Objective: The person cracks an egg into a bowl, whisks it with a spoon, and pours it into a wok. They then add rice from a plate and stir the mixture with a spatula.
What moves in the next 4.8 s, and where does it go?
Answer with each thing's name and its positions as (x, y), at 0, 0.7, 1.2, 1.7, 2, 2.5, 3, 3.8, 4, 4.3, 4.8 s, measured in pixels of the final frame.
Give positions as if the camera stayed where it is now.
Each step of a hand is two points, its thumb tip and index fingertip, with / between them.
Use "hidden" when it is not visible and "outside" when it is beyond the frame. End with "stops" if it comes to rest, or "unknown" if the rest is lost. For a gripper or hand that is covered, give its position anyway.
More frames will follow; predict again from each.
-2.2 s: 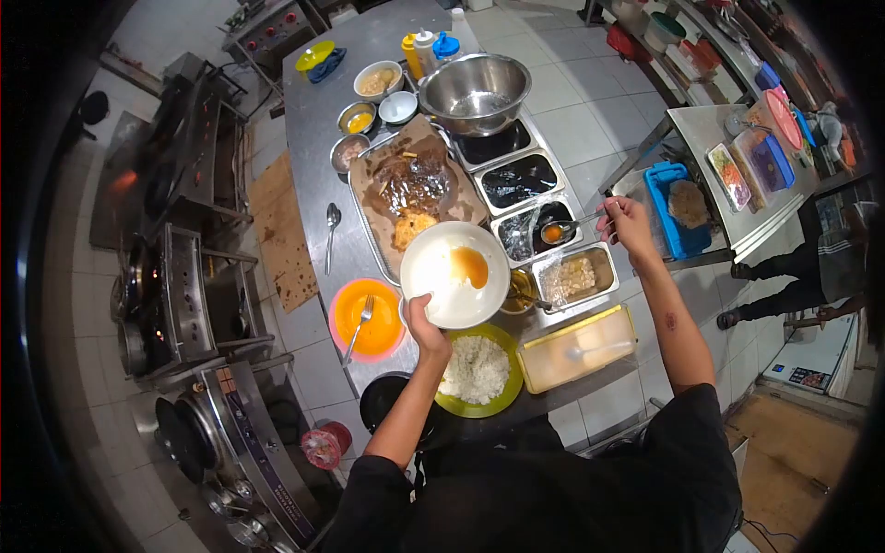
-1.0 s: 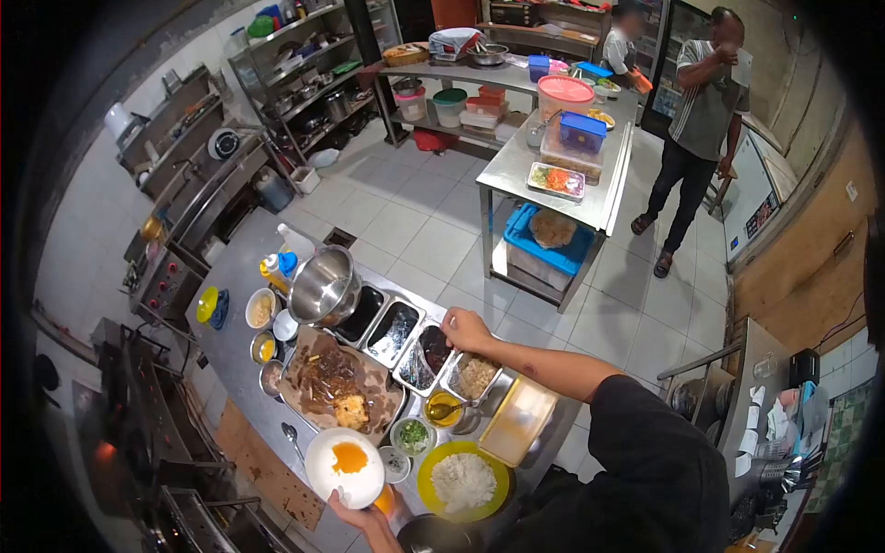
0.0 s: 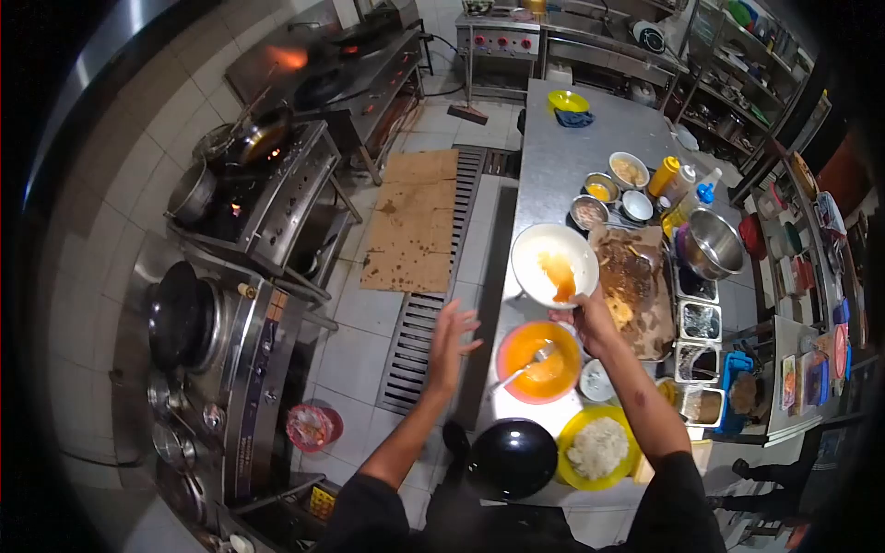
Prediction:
white bowl with sauce: (555, 265) (555, 189) (549, 180) (549, 180) (549, 180) (549, 180) hidden hidden hidden hidden hidden
long metal wok spatula: hidden hidden (202, 421) (202, 421) (202, 421) (201, 415) (160, 403) (149, 343) (167, 298) (182, 283) (191, 306)
left hand: (454, 312)/(461, 299) (344, 532)/(352, 534) (378, 498)/(363, 493) (286, 328)/(265, 325) (295, 339)/(276, 332) (219, 449)/(231, 449) (160, 421)/(169, 423) (188, 417)/(199, 415) (223, 424)/(235, 428) (277, 435)/(285, 434) (324, 446)/(330, 442)
right hand: (573, 296)/(581, 267) (555, 211)/(553, 199) (521, 208)/(514, 208) (436, 386)/(421, 365) (313, 389)/(330, 374) (247, 366)/(259, 367) (178, 358)/(181, 363) (155, 341)/(159, 338) (162, 285)/(167, 283) (174, 264)/(178, 262) (194, 281)/(194, 284)

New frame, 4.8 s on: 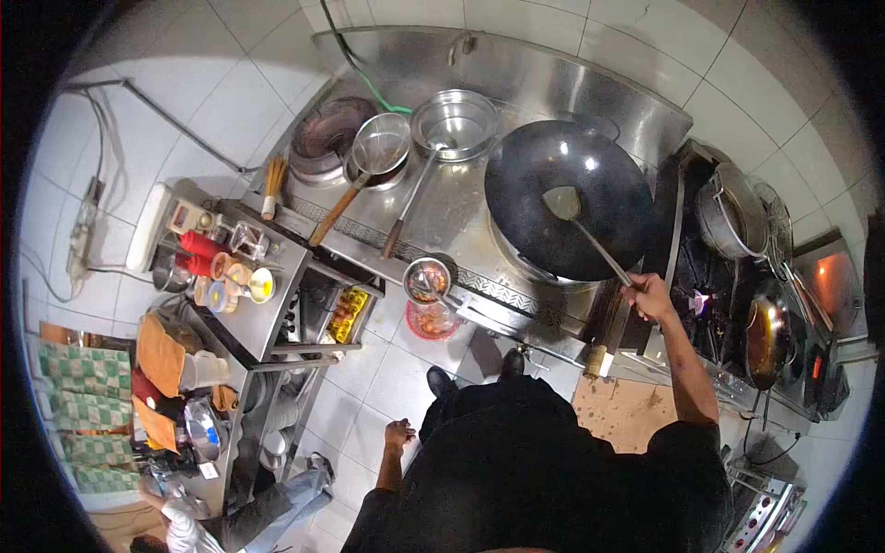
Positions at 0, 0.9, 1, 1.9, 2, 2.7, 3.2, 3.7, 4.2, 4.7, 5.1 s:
long metal wok spatula: (592, 242) (537, 279) (521, 291) (480, 286) (480, 285) (613, 255) (598, 248) (567, 249) (487, 300) (464, 300) (574, 248)
left hand: (405, 414)/(410, 420) (388, 413)/(391, 418) (387, 414)/(390, 418) (387, 416)/(391, 420) (388, 416)/(392, 420) (392, 419)/(396, 424) stops
right hand: (628, 288)/(623, 274) (588, 346)/(584, 321) (574, 355)/(570, 331) (550, 332)/(534, 303) (554, 331)/(537, 302) (650, 297)/(649, 281) (623, 290)/(623, 277) (622, 312)/(620, 288) (552, 340)/(543, 317) (536, 333)/(518, 310) (644, 312)/(636, 285)

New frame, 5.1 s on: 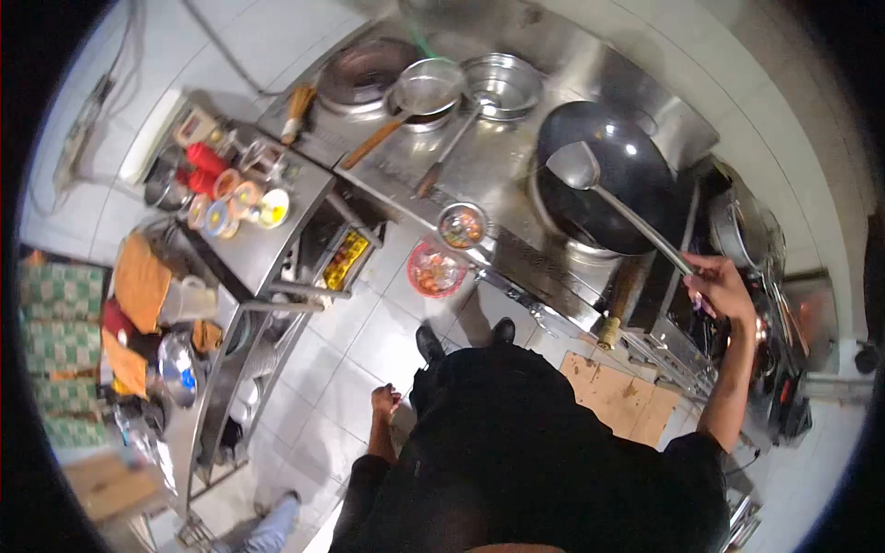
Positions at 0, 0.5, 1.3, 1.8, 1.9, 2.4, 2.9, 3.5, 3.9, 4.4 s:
long metal wok spatula: (629, 214) (638, 236) (548, 242) (642, 223) (638, 226) (633, 230) (631, 229) (631, 229) (631, 229) hidden
small steel bowl of chopped vegetables: (462, 225) (462, 225) (462, 225) (462, 225) (460, 227) (460, 228) (462, 249) (480, 260) (449, 270) (309, 368)
metal spoon: (473, 243) (473, 243) (473, 243) (473, 243) (472, 241) (470, 242) (475, 267) (494, 265) (462, 268) (300, 390)
left hand: (391, 379)/(395, 385) (390, 375)/(395, 380) (400, 340)/(404, 342) (455, 249)/(449, 243) (454, 247)/(446, 241) (454, 246)/(440, 234) (455, 274)/(436, 255) (469, 281)/(450, 263) (437, 295)/(417, 276) (307, 397)/(289, 385)
right hand: (690, 278)/(682, 255) (661, 271)/(660, 258) (608, 294)/(599, 267) (670, 264)/(657, 262) (664, 258)/(648, 260) (642, 269)/(643, 274) (508, 279)/(504, 280) (502, 274)/(504, 273) (490, 271)/(486, 262) (311, 376)/(318, 372)

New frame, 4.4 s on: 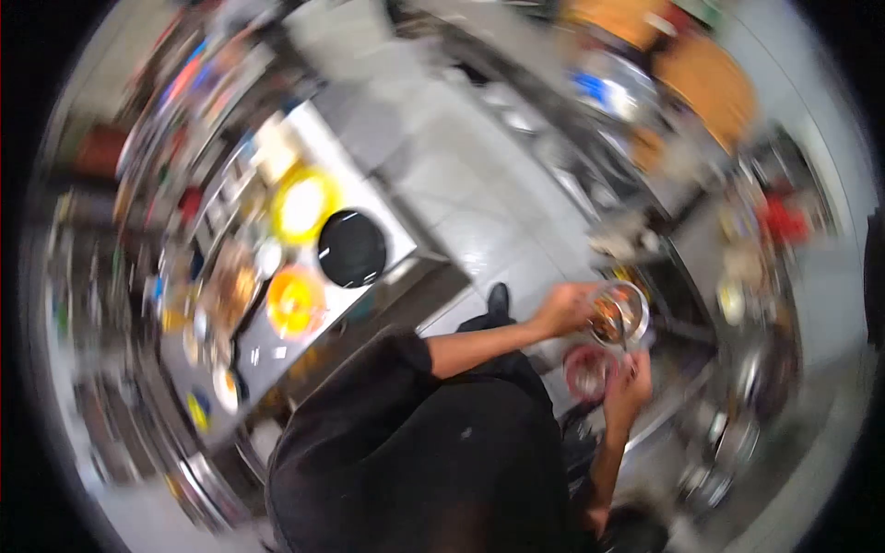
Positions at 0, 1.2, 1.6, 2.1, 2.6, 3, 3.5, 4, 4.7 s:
small steel bowl of chopped vegetables: (615, 314) (349, 54) (292, 44) (248, 60) (230, 80) (232, 85) stops
metal spoon: (621, 332) (349, 40) (291, 36) (242, 48) (224, 71) (231, 79) (239, 92) (238, 93) (223, 85)
left hand: (590, 302)/(607, 281) (344, 70)/(332, 71) (286, 56)/(281, 60) (245, 68)/(239, 75) (229, 85)/(225, 93) (231, 88)/(228, 97) stops
right hand: (630, 353)/(625, 354) (366, 27)/(372, 26) (301, 24)/(305, 25) (251, 38)/(251, 37) (229, 60)/(228, 62) (231, 71)/(233, 72) (233, 99)/(236, 102) (225, 98)/(228, 98) (222, 75)/(221, 78)

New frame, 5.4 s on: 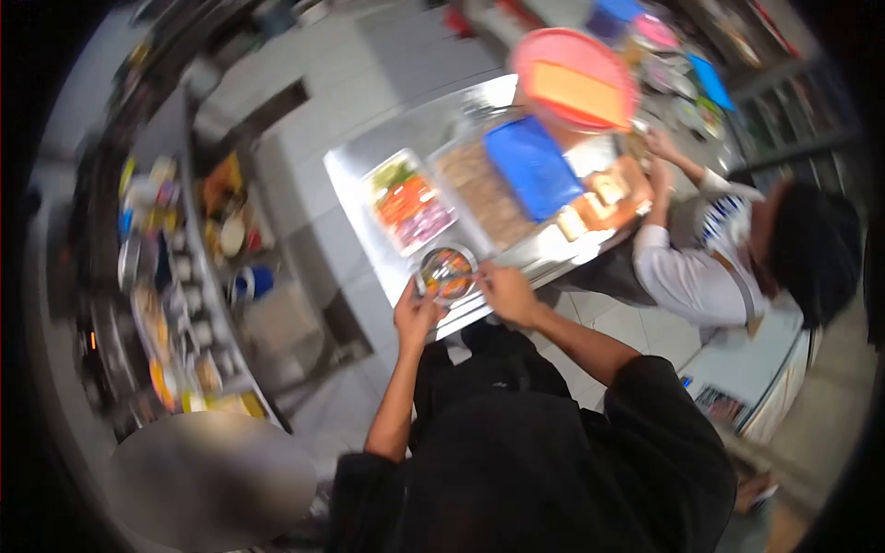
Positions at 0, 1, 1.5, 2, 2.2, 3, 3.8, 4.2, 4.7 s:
long metal wok spatula: hidden hidden hidden hidden hidden (126, 471) (114, 463) (108, 461) (121, 463)
left hand: (433, 288)/(416, 273) (389, 421)/(393, 424) (382, 445)/(393, 451) (306, 492)/(311, 488) (260, 499)/(262, 494) (207, 499)/(210, 496) (212, 487)/(214, 484) (206, 473)/(208, 471) (209, 478)/(210, 476)
right hand: (481, 276)/(488, 272) (556, 358)/(558, 357) (517, 353)/(521, 358) (375, 409)/(383, 402) (245, 478)/(253, 481) (187, 469)/(193, 468) (110, 439)/(115, 440) (101, 434)/(103, 435) (118, 435)/(118, 430)

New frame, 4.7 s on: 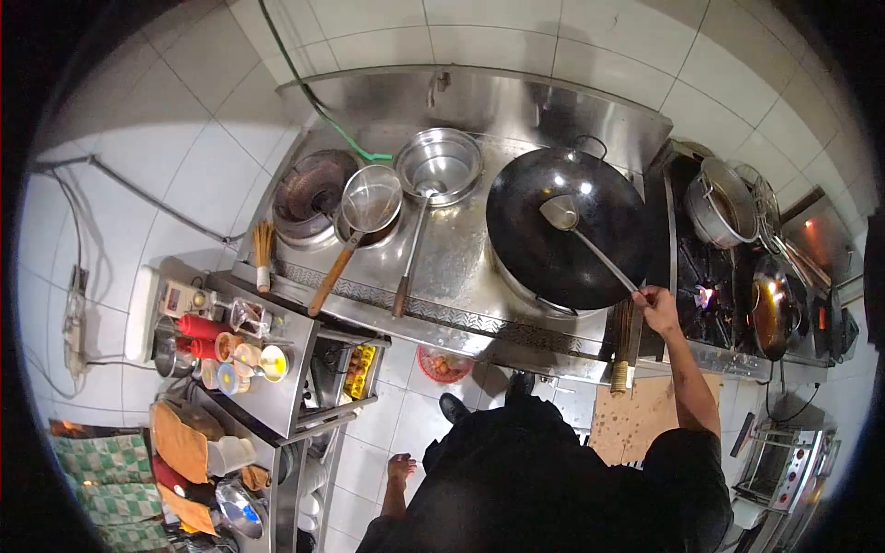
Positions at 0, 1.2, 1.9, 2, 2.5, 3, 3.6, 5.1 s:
long metal wok spatula: (597, 253) (394, 221) (638, 258) (614, 246) (513, 178) (346, 215) (628, 298) (597, 329)
left hand: (408, 449)/(410, 450) (399, 465)/(403, 465) (422, 434)/(423, 435) (425, 443)/(426, 443) (409, 454)/(411, 455) (382, 435)/(384, 436) (392, 443)/(396, 445) (442, 478)/(443, 484)
right hand: (639, 291)/(644, 298) (481, 216)/(493, 209) (681, 274)/(680, 267) (661, 272)/(659, 265) (615, 190)/(610, 180) (448, 211)/(447, 196) (685, 295)/(684, 286) (625, 317)/(621, 328)

